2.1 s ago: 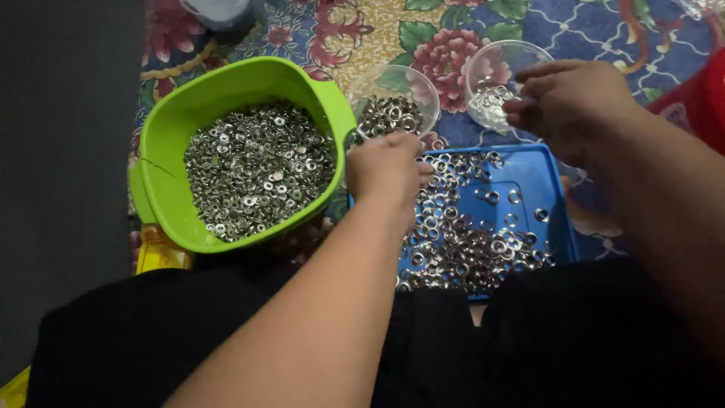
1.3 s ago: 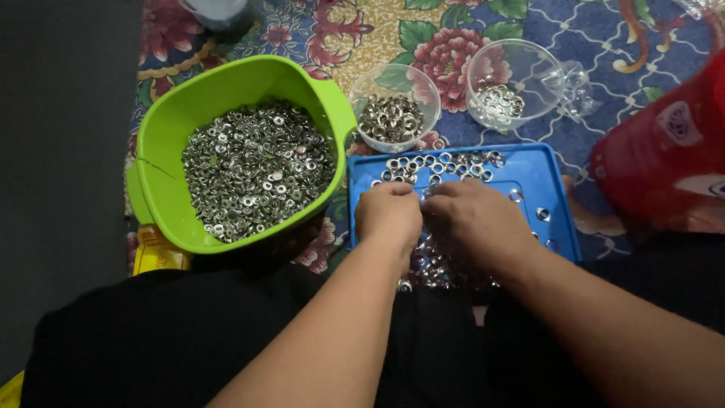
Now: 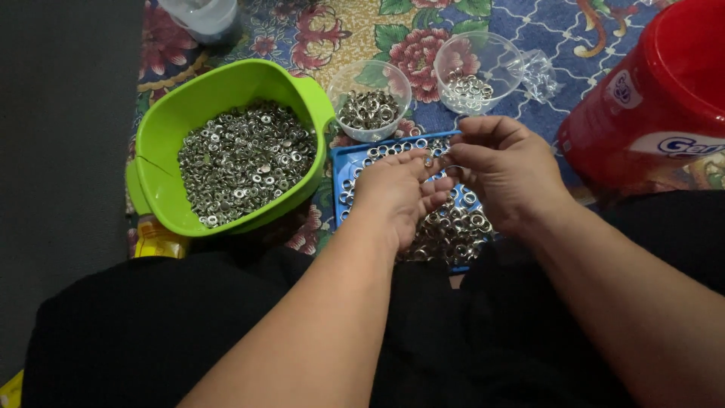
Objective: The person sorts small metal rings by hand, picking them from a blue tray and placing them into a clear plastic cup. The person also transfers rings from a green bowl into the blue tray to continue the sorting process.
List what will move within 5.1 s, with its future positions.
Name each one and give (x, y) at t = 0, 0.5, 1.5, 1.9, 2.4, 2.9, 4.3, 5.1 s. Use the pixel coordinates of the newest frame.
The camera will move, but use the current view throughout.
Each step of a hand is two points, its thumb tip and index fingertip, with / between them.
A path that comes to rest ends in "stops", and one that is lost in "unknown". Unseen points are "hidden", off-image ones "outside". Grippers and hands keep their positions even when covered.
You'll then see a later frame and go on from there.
small bunch of silver metal rings: (432, 162) (436, 183) hidden hidden hidden hidden hidden hidden
left hand: (417, 160)/(424, 154) (433, 167)/(428, 168) (413, 145)/(421, 153) (437, 183)/(430, 176) (435, 176)/(432, 179) (379, 137)/(374, 131) (448, 173)/(416, 142) (428, 171)/(412, 149)
right hand: (448, 149)/(465, 126) (428, 164)/(437, 147) (440, 199)/(440, 184) (436, 186)/(443, 180) (443, 167)/(443, 163) (450, 180)/(458, 178) (462, 167)/(464, 169) (478, 172)/(475, 165)

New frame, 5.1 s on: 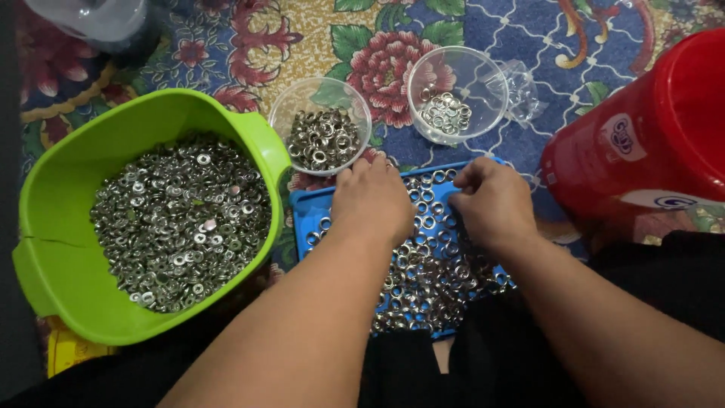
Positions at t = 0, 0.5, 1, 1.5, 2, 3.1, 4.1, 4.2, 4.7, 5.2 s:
thin silver metal ring: hidden hidden hidden hidden hidden (432, 212) (436, 195) (436, 191) hidden hidden
left hand: (405, 202)/(385, 170) (397, 187)/(384, 165) (447, 198)/(407, 158) (500, 153)/(456, 88) (412, 209)/(416, 199) (415, 193)/(417, 196) (303, 111)/(311, 94) (342, 134)/(358, 130) (358, 153)/(372, 165) (375, 169)/(384, 164)
right hand: (459, 197)/(455, 188) (481, 117)/(483, 98) (483, 172)/(477, 158) (447, 209)/(444, 193) (430, 250)/(427, 233) (439, 200)/(451, 184) (444, 192)/(441, 197) (446, 189)/(443, 192) (414, 254)/(409, 229) (419, 243)/(415, 236)

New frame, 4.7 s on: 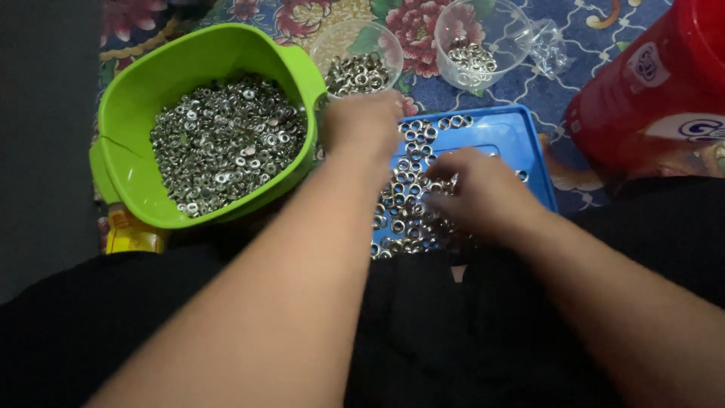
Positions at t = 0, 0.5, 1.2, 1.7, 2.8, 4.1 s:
left hand: (387, 95)/(398, 107) (401, 106)/(409, 105) (381, 172)/(392, 178) (359, 60)/(368, 57) (416, 124)/(419, 125) (399, 86)/(398, 89)
right hand: (432, 201)/(428, 179) (437, 196)/(434, 190) (444, 216)/(440, 188) (444, 197)/(442, 185) (443, 137)/(442, 121) (463, 132)/(467, 120)

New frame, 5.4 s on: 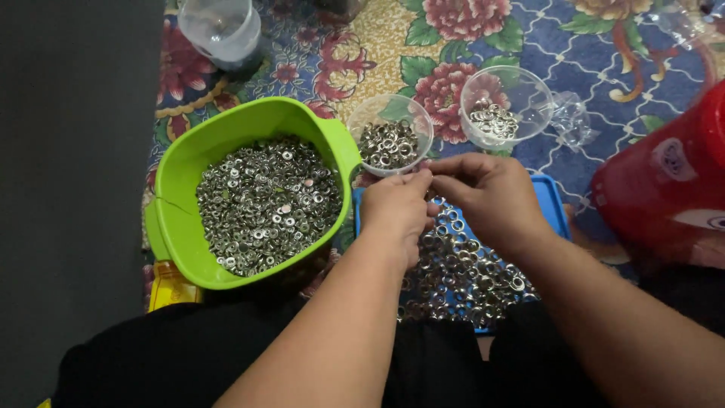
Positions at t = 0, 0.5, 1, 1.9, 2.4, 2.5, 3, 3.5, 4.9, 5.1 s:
small bunch of silver metal rings: hidden hidden hidden hidden (471, 199) (471, 198) (468, 204) (464, 202) (465, 231) (463, 233)
left hand: (425, 169)/(427, 178) (449, 193)/(448, 195) (451, 199)/(456, 211) (407, 189)/(416, 194) (456, 207)/(458, 195) (455, 206)/(458, 192) (441, 195)/(448, 189) (458, 205)/(451, 195) (460, 211)/(460, 215) (456, 205)/(459, 205)
right hand: (434, 183)/(428, 169) (454, 202)/(450, 189) (457, 212)/(461, 196) (447, 263)/(439, 242) (483, 208)/(473, 183) (488, 207)/(479, 184) (499, 211)/(482, 180) (478, 212)/(487, 185) (462, 223)/(470, 218) (458, 220)/(465, 215)

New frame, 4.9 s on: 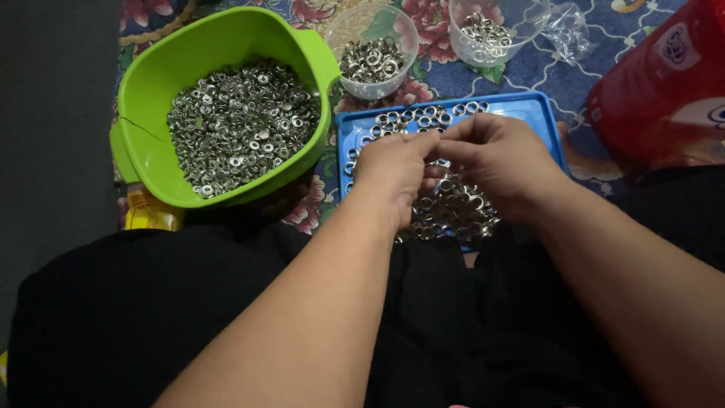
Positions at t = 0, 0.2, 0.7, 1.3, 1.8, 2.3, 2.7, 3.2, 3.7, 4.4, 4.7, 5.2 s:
left hand: (434, 138)/(435, 145) (429, 133)/(433, 135) (454, 142)/(451, 153) (364, 70)/(375, 79) (337, 51)/(339, 67) (417, 170)/(422, 160) (443, 173)/(439, 164) (427, 161)/(430, 151) (440, 162)/(436, 160) (375, 74)/(396, 90) (432, 180)/(434, 174) (440, 162)/(439, 163)
right hand: (434, 146)/(444, 143) (429, 140)/(437, 139) (459, 140)/(462, 101) (445, 192)/(435, 162) (440, 190)/(433, 181) (451, 177)/(442, 168) (449, 162)/(447, 145) (441, 157)/(444, 146) (454, 156)/(444, 147) (443, 201)/(440, 183) (450, 184)/(448, 178) (445, 166)/(435, 157)

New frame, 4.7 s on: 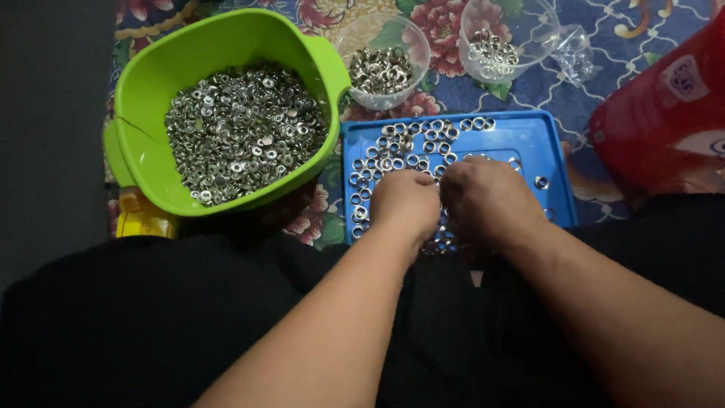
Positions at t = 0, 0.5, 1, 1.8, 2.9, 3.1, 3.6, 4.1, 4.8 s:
left hand: (434, 194)/(435, 187) (445, 177)/(442, 177) (414, 144)/(418, 147) (422, 134)/(431, 150) (415, 153)/(423, 155) (451, 175)/(443, 163) (405, 155)/(418, 157) (406, 110)/(410, 125) (402, 192)/(407, 196)
right hand: (451, 197)/(449, 191) (448, 181)/(439, 170) (472, 152)/(471, 134) (457, 171)/(456, 161) (449, 208)/(440, 193) (452, 166)/(450, 153) (450, 165)/(453, 144) (480, 230)/(472, 175) (467, 180)/(452, 162)

